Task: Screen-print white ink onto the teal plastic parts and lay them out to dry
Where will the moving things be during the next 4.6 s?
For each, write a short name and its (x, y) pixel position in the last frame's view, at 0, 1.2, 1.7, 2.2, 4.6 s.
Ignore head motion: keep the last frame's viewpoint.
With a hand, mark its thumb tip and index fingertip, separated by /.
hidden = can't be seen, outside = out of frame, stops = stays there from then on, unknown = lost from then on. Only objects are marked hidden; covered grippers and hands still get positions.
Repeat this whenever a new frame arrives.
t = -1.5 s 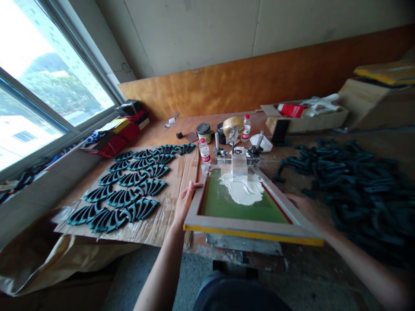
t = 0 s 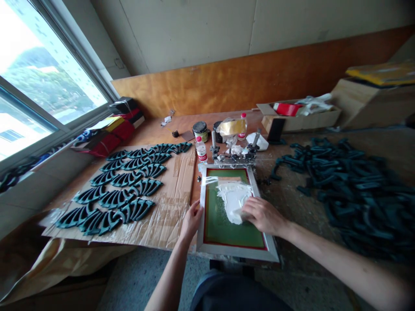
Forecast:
ink-covered squeegee: (243, 212) hidden hidden (235, 148) (235, 148)
right hand: (245, 215)/(240, 214) (217, 226)/(218, 223) (393, 229)/(387, 227) outside (309, 204)/(300, 199)

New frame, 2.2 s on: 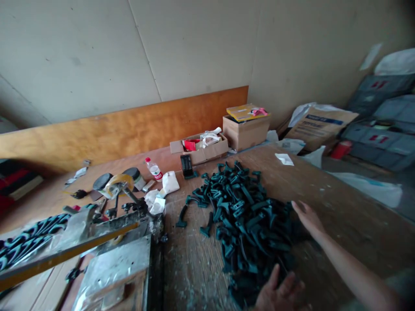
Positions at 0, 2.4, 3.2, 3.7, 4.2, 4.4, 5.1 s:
screen-printing frame with green mesh: (71, 252) (71, 252) (71, 252) (71, 252) (52, 244) (41, 283) outside
ink-covered squeegee: (78, 225) (78, 225) (78, 225) (78, 225) (78, 225) (78, 225) (83, 304)
teal plastic handle part: hidden hidden (109, 291) outside outside stops
left hand: outside/(306, 308) outside outside outside outside outside outside
right hand: (292, 203)/(296, 202) (171, 274)/(171, 265) (130, 287)/(130, 280) outside outside (108, 302)/(118, 295) (88, 308)/outside

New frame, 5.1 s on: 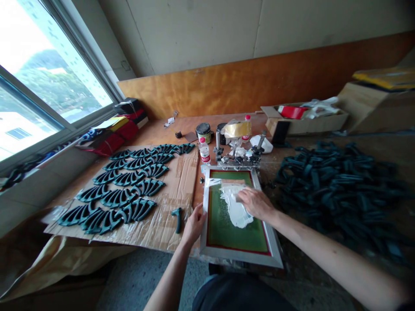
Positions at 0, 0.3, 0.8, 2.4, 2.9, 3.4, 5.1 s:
screen-printing frame with green mesh: (237, 214) (237, 214) (237, 214) (237, 214) (239, 214) (255, 147) (255, 147)
ink-covered squeegee: (241, 197) (247, 211) (233, 185) hidden (238, 182) (248, 221) hidden
left hand: (205, 213)/(203, 206) (205, 213)/(203, 207) (205, 209)/(200, 200) (189, 171)/(193, 176) (205, 208)/(203, 202) (205, 211)/(204, 206) unknown
right hand: (244, 201)/(242, 203) (249, 216)/(247, 220) (236, 186)/(230, 172) (252, 212)/(239, 210) (262, 187)/(258, 178) (254, 217)/(252, 223) (291, 202)/(290, 205)

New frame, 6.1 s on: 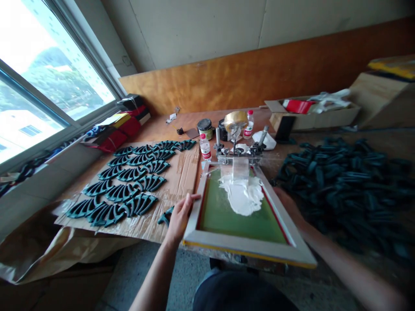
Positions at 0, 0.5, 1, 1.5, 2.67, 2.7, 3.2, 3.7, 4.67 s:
screen-printing frame with green mesh: (241, 206) (235, 207) (235, 207) (254, 161) (249, 142) (249, 142) (241, 200) (235, 208) (254, 161)
ink-covered squeegee: (241, 168) (242, 206) (244, 210) (237, 146) (237, 146) (237, 146) (237, 146) (240, 207) (241, 142)
teal plastic handle part: hidden hidden hidden (245, 206) (166, 227) (167, 229) (158, 225) (158, 225) hidden
teal plastic handle part: hidden hidden hidden hidden (258, 207) (252, 207) hidden hidden (247, 208)
left hand: (191, 195)/(199, 194) (204, 213)/(201, 204) (205, 213)/(200, 203) (182, 157)/(196, 161) (171, 205)/(169, 211) (172, 198)/(172, 203) (189, 186)/(199, 188) (204, 213)/(201, 204) (180, 157)/(195, 161)

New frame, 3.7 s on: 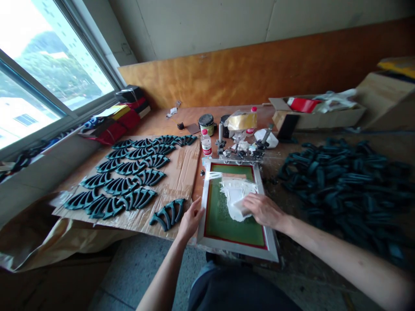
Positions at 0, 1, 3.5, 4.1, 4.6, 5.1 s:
screen-printing frame with green mesh: (235, 206) (259, 159) (245, 156) (245, 156) (267, 153) (243, 203)
ink-covered squeegee: (242, 206) (244, 140) stops
teal plastic handle part: (180, 210) (180, 210) (182, 190) (192, 149) stops
teal plastic handle part: (172, 213) hidden (173, 191) (186, 149) stops
teal plastic handle part: (166, 216) hidden (166, 193) (180, 149) stops
teal plastic handle part: (159, 220) hidden (158, 195) (175, 150) (178, 152) (178, 152)
teal plastic handle part: hidden (247, 206) (151, 199) (170, 153) (174, 153) (174, 153)
left hand: (204, 209)/(200, 200) (183, 152)/(197, 157) (178, 201)/(172, 195) (190, 154)/(186, 153) (189, 155)/(194, 159) (194, 183)/(201, 186)
right hand: (251, 204)/(246, 209) (264, 178)/(266, 181) unknown

